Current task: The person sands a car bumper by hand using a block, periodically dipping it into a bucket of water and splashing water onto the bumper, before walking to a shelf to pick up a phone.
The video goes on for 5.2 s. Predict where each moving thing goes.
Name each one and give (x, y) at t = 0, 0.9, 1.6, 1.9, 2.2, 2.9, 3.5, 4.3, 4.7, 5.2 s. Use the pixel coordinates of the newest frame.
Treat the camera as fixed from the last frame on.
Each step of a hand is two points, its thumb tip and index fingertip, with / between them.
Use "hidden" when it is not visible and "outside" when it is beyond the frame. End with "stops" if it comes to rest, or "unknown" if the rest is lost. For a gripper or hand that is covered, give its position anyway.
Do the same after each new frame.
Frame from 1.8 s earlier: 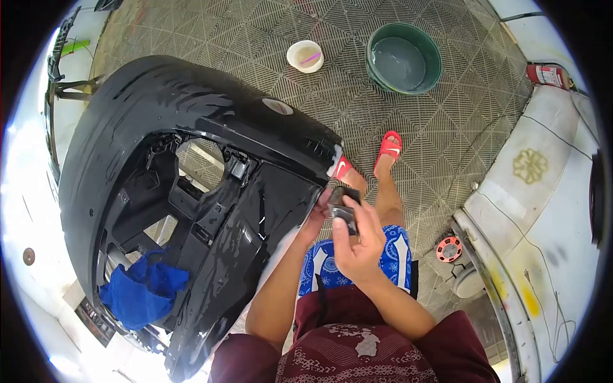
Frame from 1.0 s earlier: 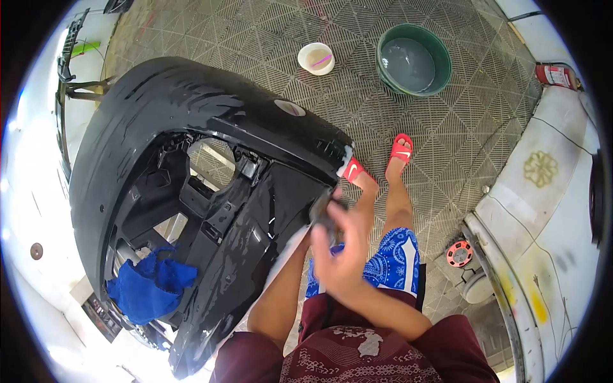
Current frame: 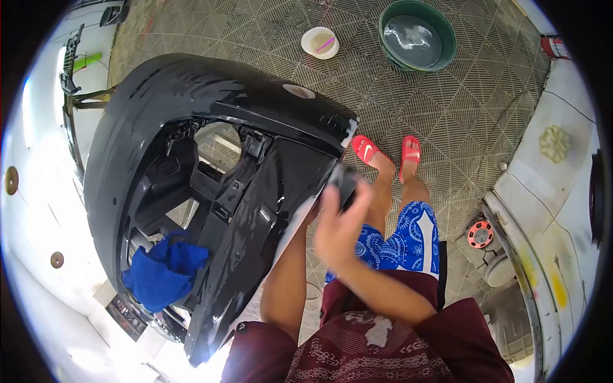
black sanding block: (345, 185) (327, 213) (323, 225) (328, 206) (338, 187) (332, 196) (313, 222) (260, 303) (230, 333) (212, 352)
left hand: (309, 175)/(321, 154) (222, 345)/(193, 329) (205, 347)/(196, 331) (207, 348)/(199, 331) (207, 346)/(198, 328) (208, 345)/(199, 327) (209, 346)/(198, 330) (208, 348)/(195, 339) (206, 361)/(182, 354) (204, 363)/(188, 360)
right hand: (325, 189)/(346, 176) (314, 219)/(327, 198) (313, 226)/(326, 212) (323, 207)/(337, 193) (329, 189)/(344, 175) (334, 201)/(345, 179) (317, 229)/(310, 207) (261, 305)/(245, 292) (230, 335)/(216, 325) (211, 353)/(201, 345)

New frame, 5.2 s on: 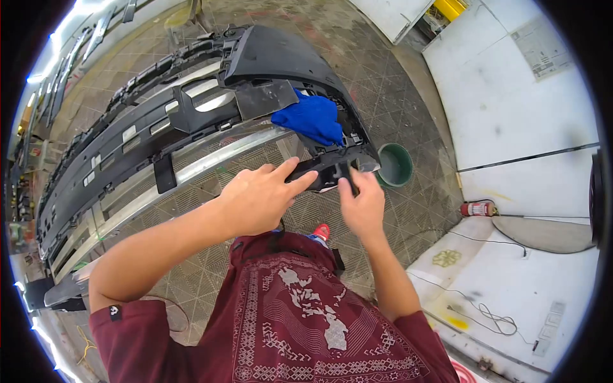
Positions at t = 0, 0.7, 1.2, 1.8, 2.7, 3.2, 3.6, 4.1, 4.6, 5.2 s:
black sanding block: (347, 177) (351, 173) (355, 172) (361, 167) (431, 167) (414, 153) (392, 153) (401, 154) (416, 156) (374, 177)
left hand: (287, 201)/(311, 171) (281, 212)/(308, 173) (279, 207)/(307, 174) (293, 204)/(318, 174) (387, 194)/(383, 175) (350, 184)/(327, 176) (401, 188)/(389, 183) (380, 212)/(375, 216) (382, 166)/(359, 174) (356, 173)/(337, 204)
right hand: (344, 178)/(348, 165) (345, 171)/(351, 161) (347, 171)/(352, 163) (356, 166)/(361, 157) (435, 161)/(430, 157) (411, 150)/(410, 146) (388, 159)/(390, 157) (383, 179)/(379, 174) (421, 162)/(414, 158) (376, 187)/(359, 175)

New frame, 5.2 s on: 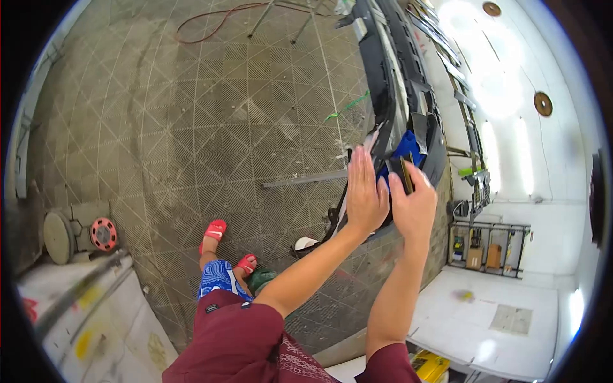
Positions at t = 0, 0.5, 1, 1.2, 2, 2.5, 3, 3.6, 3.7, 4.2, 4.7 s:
black sanding block: (400, 175) (364, 262) (346, 292) (346, 301) outside outside (374, 356) (402, 316) (391, 315) (406, 294) (451, 258)
left hand: (380, 179)/(363, 149) (330, 272)/(319, 253) (337, 252)/(312, 227) (343, 236)/(323, 196) (313, 262)/(300, 237) (251, 333)/(245, 331) (377, 351)/(370, 349) (408, 315)/(402, 310) (396, 309)/(391, 306) (411, 290)/(406, 287) (451, 261)/(451, 257)
right hand: (393, 175)/(402, 162) (356, 262)/(364, 253) (341, 294)/(348, 285) (342, 302)/(347, 295) outside outside (372, 356)/(375, 353) (413, 338)/(410, 337) (418, 333)/(416, 334) (437, 301)/(435, 301) (442, 288)/(438, 289)

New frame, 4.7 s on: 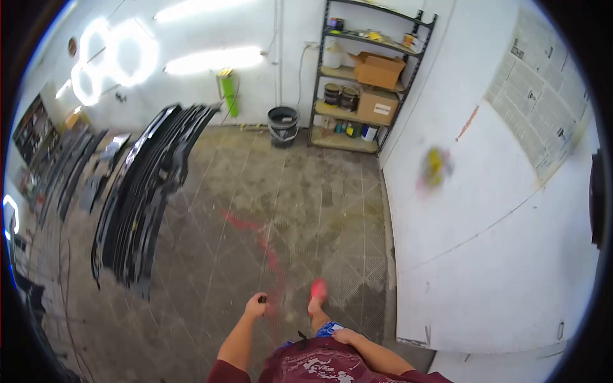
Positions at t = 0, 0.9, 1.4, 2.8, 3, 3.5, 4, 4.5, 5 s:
black sanding block: (262, 300) (295, 141) hidden (292, 114) (289, 109) (292, 108) (293, 110) stops
left hand: (267, 303)/(264, 293) (299, 142)/(297, 141) (305, 136)/(304, 138) (294, 110)/(290, 112) (293, 106)/(288, 108) (296, 105)/(292, 107) stops
right hand: (330, 336)/(331, 336) (357, 140)/(360, 143) (347, 31)/(348, 25) (334, 30)/(334, 26) (335, 29)/(334, 26) (338, 29)/(336, 22) stops

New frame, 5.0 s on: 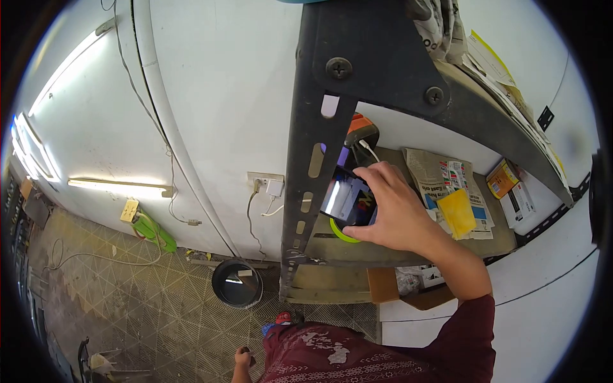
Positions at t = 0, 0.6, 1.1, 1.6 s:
black sanding block: (248, 356) outside outside outside
black smartphone: (349, 199) (343, 223) (337, 221) hidden
left hand: (253, 350)/(245, 342) (255, 381)/(247, 376) outside outside
right hand: (350, 226)/(360, 169) (344, 232)/(337, 188) (337, 219)/(326, 185) (301, 382)/(305, 374)

